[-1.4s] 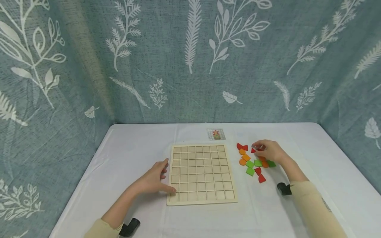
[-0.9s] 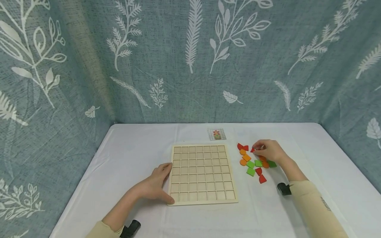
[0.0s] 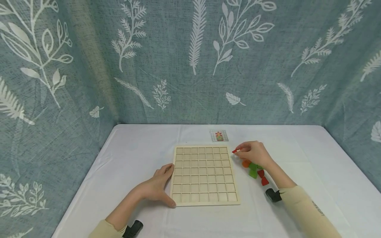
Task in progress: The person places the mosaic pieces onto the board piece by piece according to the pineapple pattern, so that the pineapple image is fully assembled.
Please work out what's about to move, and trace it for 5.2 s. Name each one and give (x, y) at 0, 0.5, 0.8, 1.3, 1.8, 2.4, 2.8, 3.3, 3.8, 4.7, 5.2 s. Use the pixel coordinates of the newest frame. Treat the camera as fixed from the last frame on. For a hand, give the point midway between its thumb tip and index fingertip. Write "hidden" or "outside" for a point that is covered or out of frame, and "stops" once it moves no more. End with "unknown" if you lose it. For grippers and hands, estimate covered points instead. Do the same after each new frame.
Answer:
red triangle tile: (235, 151) (213, 155) (205, 155) (202, 157) stops
red quarter-circle tile: hidden (265, 154) (265, 154) (265, 154) (265, 154) (265, 154) (265, 154) (263, 152) (257, 153) (254, 151) (252, 149)
right hand: (227, 151) (206, 154) (197, 155) (195, 156) (199, 154) (233, 148) (253, 152) (252, 152) (247, 151) (244, 151) (242, 149)

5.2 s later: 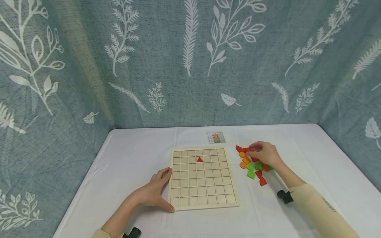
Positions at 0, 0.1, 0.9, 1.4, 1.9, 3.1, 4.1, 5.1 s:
red quarter-circle tile: (249, 149) (247, 148) (222, 155) (212, 161) (208, 164) stops
right hand: (239, 150) (237, 149) (214, 154) (204, 161) (201, 164) (198, 164) (228, 157) (239, 159)

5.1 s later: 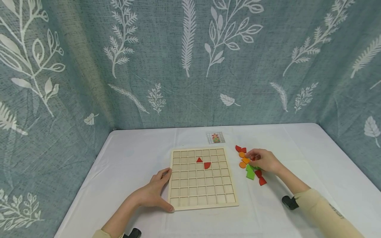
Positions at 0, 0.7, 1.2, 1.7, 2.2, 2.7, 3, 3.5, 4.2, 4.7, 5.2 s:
orange square tile: (246, 161) (245, 161) (243, 160) (242, 158) (231, 155) (215, 159) (207, 161) (201, 165) stops
right hand: (238, 159) (237, 159) (237, 160) (235, 158) (225, 156) (210, 158) (202, 161) (196, 165) (202, 158) (233, 152) (243, 155)

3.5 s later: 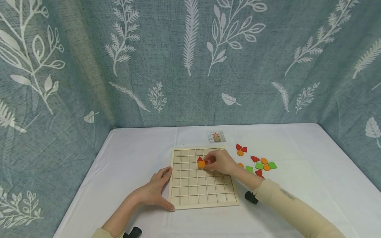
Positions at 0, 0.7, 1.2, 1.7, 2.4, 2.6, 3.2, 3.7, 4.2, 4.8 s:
red quarter-circle tile: (245, 149) (245, 149) (245, 149) (245, 149) (243, 148) (242, 147) (241, 149) (241, 149) (236, 146) (219, 151)
right hand: (196, 164) (203, 157) (233, 151) (243, 155) (234, 148) (231, 148) (233, 148) (234, 149) (230, 148) (213, 153)

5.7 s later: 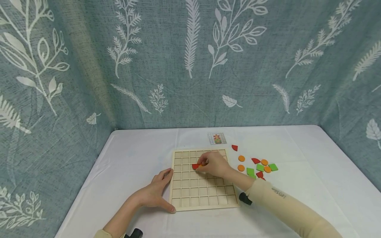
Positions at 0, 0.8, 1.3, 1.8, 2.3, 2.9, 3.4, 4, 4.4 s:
orange circle tile: (242, 158) (242, 158) (242, 158) (242, 158) (242, 158) (241, 158) (239, 157) (227, 160) (214, 166)
right hand: (189, 166) (188, 165) (192, 162) (217, 157) (234, 154) (232, 157) (231, 157) (219, 160) (207, 165)

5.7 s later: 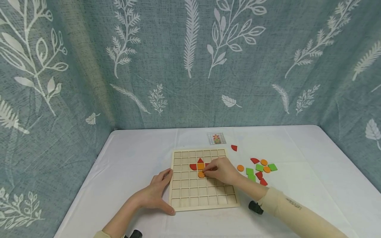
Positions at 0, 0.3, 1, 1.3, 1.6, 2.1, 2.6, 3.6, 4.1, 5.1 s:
red quarter-circle tile: (255, 161) (255, 161) (255, 161) (254, 160) (249, 157) (246, 158) (243, 159) (238, 156) (223, 164) (209, 173)
right hand: (196, 171) (206, 163) (242, 158) (243, 159) (240, 158) (240, 160) (235, 158) (229, 155) (214, 163) (202, 173)

